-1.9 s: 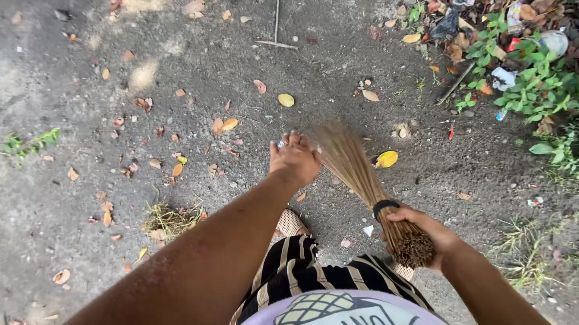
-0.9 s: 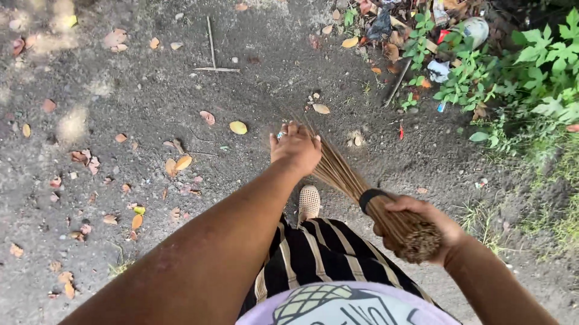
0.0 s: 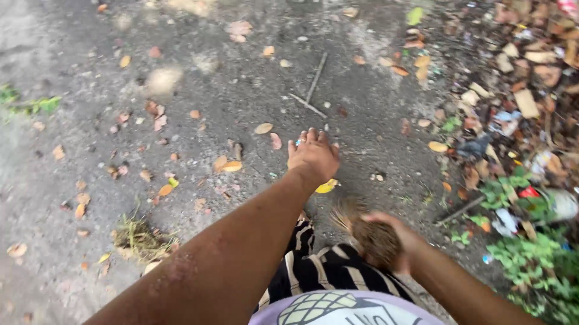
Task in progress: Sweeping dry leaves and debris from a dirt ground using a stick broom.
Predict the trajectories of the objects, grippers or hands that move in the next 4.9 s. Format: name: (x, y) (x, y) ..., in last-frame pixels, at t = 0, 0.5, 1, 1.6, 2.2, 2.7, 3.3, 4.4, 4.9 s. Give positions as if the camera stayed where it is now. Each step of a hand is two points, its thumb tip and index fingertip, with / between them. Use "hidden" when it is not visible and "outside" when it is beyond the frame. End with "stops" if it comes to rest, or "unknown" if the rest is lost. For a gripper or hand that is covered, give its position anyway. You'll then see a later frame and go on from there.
stick broom: (366, 230) (262, 156) (320, 124) (282, 248) outside (65, 301) outside outside outside
left hand: (335, 145)/(320, 132) (227, 141)/(211, 140) (255, 125)/(238, 123) (226, 285)/(220, 298) outside outside outside outside outside
right hand: (366, 216)/(360, 226) (280, 167)/(288, 187) (321, 132)/(321, 141) (267, 252)/(278, 255) outside (111, 321)/(126, 315) outside outside outside

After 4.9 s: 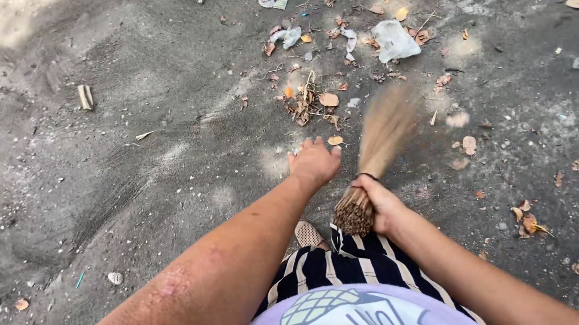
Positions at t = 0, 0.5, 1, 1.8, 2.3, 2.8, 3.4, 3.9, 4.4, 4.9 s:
stick broom: (373, 162) (389, 78) (236, 30) outside outside outside outside outside outside outside
left hand: (337, 149)/(318, 139) (322, 41)/(307, 41) outside outside outside outside outside outside outside outside
right hand: (363, 180)/(362, 186) (401, 69)/(390, 71) (237, 19)/(229, 30) outside outside outside outside outside outside outside

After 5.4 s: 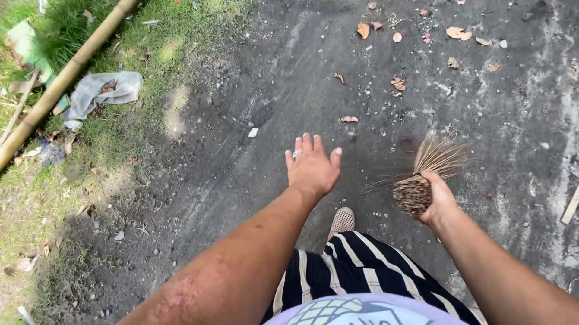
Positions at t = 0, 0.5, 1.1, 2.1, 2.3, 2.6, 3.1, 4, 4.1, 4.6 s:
stick broom: (425, 176) (383, 119) outside outside outside outside outside outside outside outside
left hand: (338, 151)/(314, 135) (382, 55)/(362, 47) outside outside outside outside outside outside outside outside
right hand: (425, 168)/(414, 170) (389, 105)/(380, 109) outside outside outside outside outside outside outside outside

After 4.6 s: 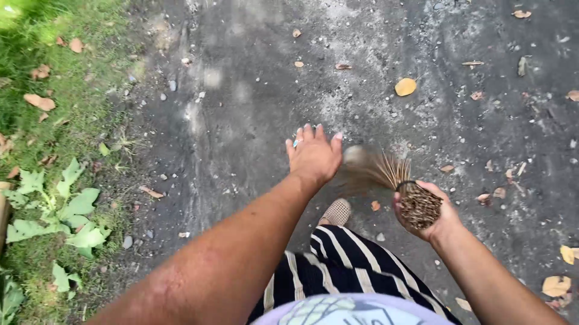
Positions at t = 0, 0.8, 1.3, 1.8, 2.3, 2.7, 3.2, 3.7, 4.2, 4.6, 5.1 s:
stick broom: (400, 188) (379, 35) (435, 49) outside (446, 18) (432, 38) (397, 33) outside (482, 43) (521, 126) outside
left hand: (338, 135)/(317, 126) outside outside outside outside outside outside outside/(528, 4) (530, 46)/(556, 59) (552, 114)/(573, 129) outside
right hand: (417, 181)/(404, 184) (366, 52)/(360, 64) (441, 46)/(434, 50) outside (436, 17)/(422, 24) (433, 34)/(420, 45) (409, 32)/(402, 33) outside (492, 43)/(484, 39) (510, 114)/(500, 126) outside

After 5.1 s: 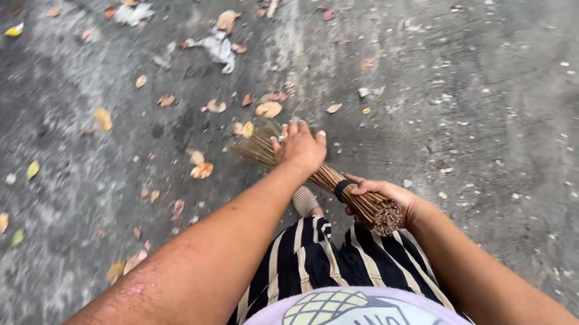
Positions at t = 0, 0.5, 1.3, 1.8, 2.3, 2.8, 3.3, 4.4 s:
stick broom: (330, 181) (370, 83) outside outside outside outside outside outside
left hand: (322, 133)/(300, 120) (356, 17)/(332, 14) outside outside outside outside outside outside
right hand: (355, 190)/(339, 179) (374, 76)/(363, 92) outside outside outside outside outside outside

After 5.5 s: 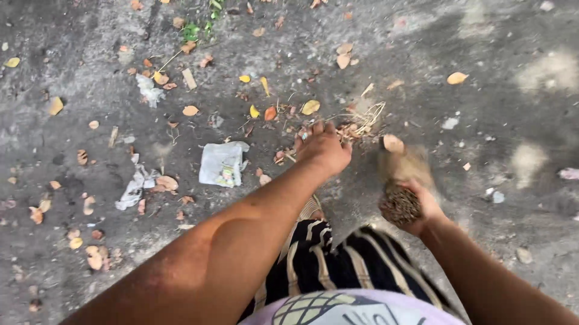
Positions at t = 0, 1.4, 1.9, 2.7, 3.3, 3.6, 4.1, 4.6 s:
stick broom: (403, 185) outside outside outside outside outside outside outside
left hand: (347, 144)/(327, 123) outside outside outside outside outside outside outside
right hand: (407, 183)/(392, 187) outside/(503, 9) outside outside outside outside outside outside

